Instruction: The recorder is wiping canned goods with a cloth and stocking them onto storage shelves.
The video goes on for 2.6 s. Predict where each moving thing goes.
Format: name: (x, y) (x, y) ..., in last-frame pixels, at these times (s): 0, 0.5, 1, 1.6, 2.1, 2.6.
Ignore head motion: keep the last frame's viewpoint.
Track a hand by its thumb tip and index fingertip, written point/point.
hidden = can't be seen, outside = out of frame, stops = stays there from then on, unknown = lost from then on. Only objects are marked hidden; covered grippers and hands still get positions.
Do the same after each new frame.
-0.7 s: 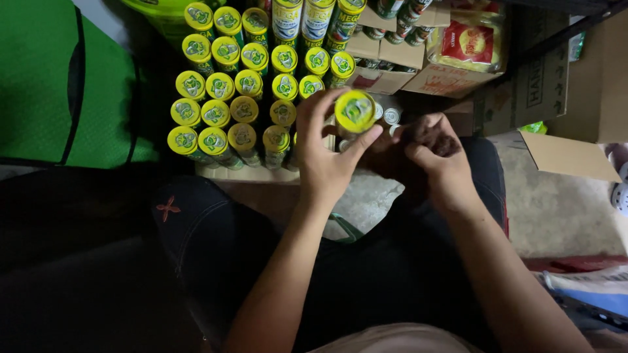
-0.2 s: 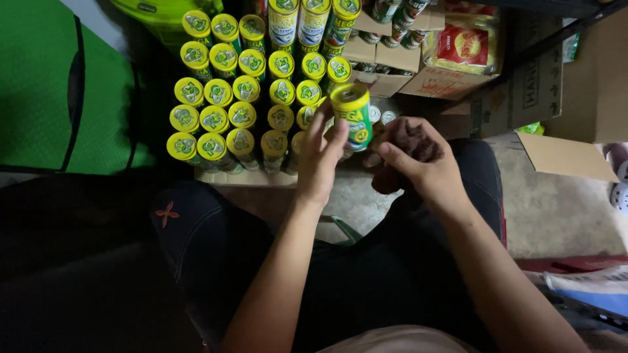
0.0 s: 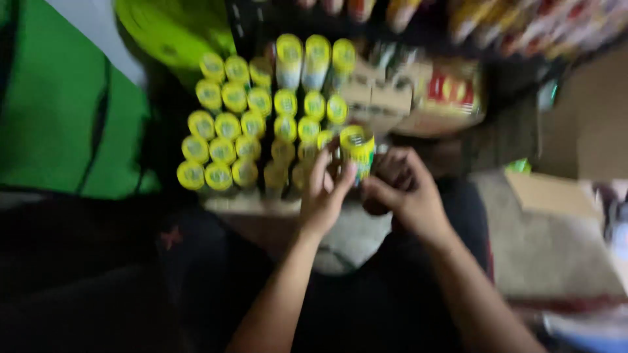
green sardine can with yellow lid: (357, 154) outside outside outside outside hidden
dark brown cloth: (390, 178) outside outside outside (410, 142) (358, 191)
left hand: (352, 166)/(345, 137) outside outside outside (369, 146)/(379, 126) (331, 199)/(330, 175)
right hand: (366, 182)/(387, 177) outside outside outside (390, 134)/(401, 136) (347, 183)/(350, 173)

